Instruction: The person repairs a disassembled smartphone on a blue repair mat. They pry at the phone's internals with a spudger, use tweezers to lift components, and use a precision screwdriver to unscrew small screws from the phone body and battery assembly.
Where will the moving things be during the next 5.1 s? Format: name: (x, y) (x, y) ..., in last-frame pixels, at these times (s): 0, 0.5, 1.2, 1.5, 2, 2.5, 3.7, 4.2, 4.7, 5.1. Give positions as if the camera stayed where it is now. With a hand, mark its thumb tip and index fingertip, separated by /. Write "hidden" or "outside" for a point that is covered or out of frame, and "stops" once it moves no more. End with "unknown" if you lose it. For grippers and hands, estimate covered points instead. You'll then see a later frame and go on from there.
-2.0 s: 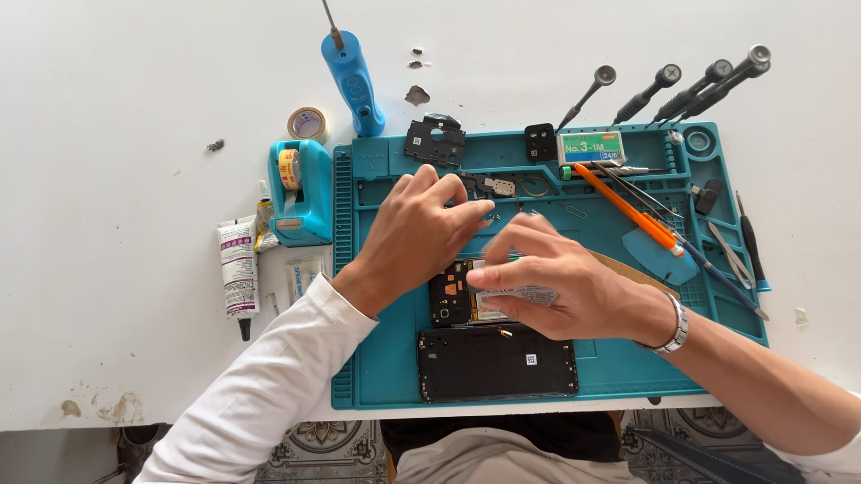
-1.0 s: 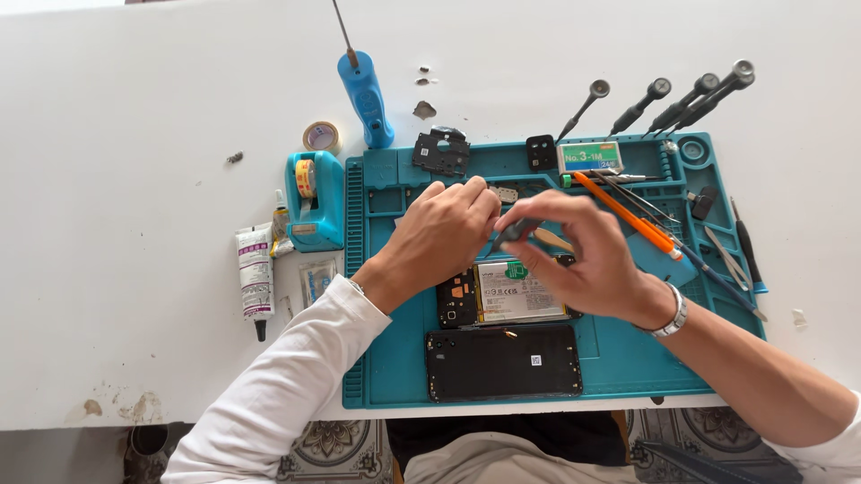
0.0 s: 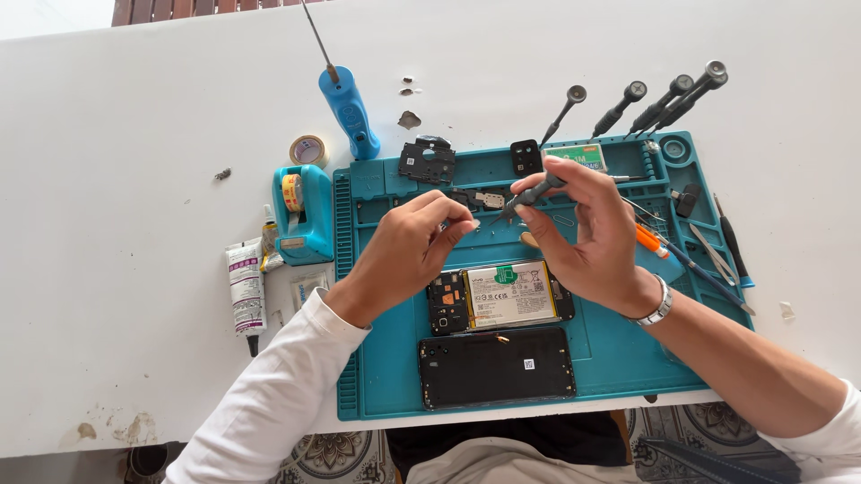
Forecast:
dark grey precision screwdriver: (531, 195) (529, 222) (535, 220) (493, 290) (477, 322) (473, 325) (461, 347) (462, 330) (469, 320) (461, 333)
left hand: (472, 228)/(465, 225) (468, 220)/(472, 242) (458, 211)/(478, 235) (431, 192)/(456, 214) (448, 205)/(467, 229) (459, 221)/(464, 233) (474, 240)/(471, 226) (482, 234)/(474, 229) (472, 224)/(450, 221) (474, 220)/(461, 219)
right hand: (524, 214)/(550, 164) (531, 240)/(568, 201) (532, 238)/(579, 203) (499, 308)/(506, 268) (484, 343)/(482, 307) (482, 344)/(475, 312) (460, 367)/(454, 349) (465, 352)/(460, 319) (470, 349)/(463, 323) (472, 362)/(459, 335)

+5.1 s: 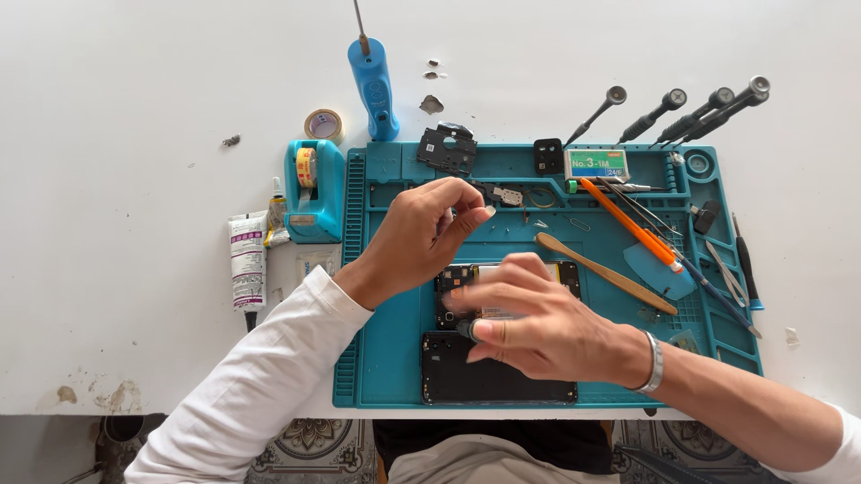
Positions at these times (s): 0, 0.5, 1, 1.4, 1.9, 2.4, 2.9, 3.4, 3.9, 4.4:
dark grey precision screwdriver: (467, 327) (470, 327) (468, 330) (558, 252) (548, 244) (529, 250) (489, 288) (479, 302) (475, 308) (459, 322)
left hand: (490, 213)/(475, 211) (488, 214)/(476, 213) (476, 206)/(471, 219) (473, 212)/(469, 234) (482, 226)/(473, 250) (476, 215)/(462, 226) (483, 219)/(451, 238) stops
right hand: (472, 357)/(469, 328) (475, 357)/(477, 321) (474, 353)/(471, 327) (531, 277)/(591, 244) (532, 267)/(593, 227) (521, 273)/(565, 232) (490, 307)/(508, 276) (481, 320)/(494, 287) (476, 324)/(489, 289) (475, 356)/(469, 319)

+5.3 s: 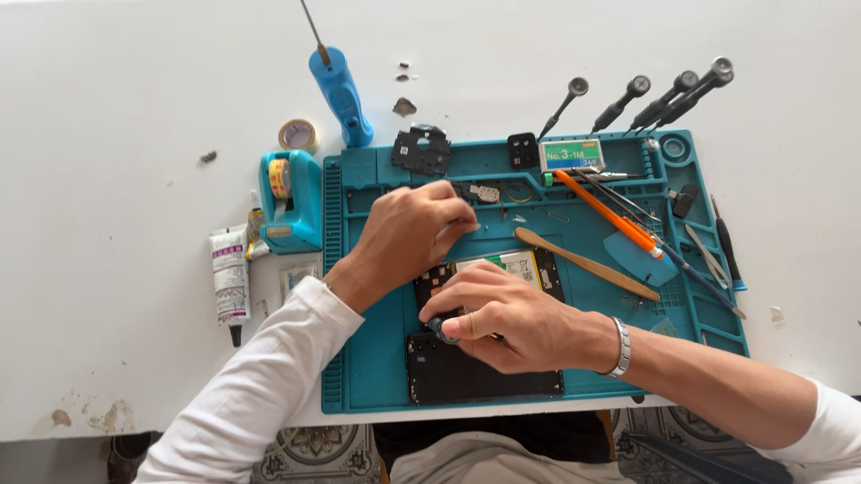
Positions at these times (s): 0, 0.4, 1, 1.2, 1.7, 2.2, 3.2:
dark grey precision screwdriver: (441, 328) (444, 332) (442, 333) (441, 336) (548, 199) (541, 212) (478, 279)
left hand: (470, 229)/(466, 224) (471, 209)/(462, 207) (481, 233)/(473, 225) (483, 225)/(469, 221) (465, 202)/(470, 220) (465, 205)/(470, 234) (411, 170)/(447, 190)
right hand: (449, 341)/(435, 332) (448, 345)/(432, 333) (445, 348)/(434, 342) (447, 346)/(437, 336) (528, 219)/(592, 187) (526, 226)/(589, 201) (481, 300)/(495, 251)

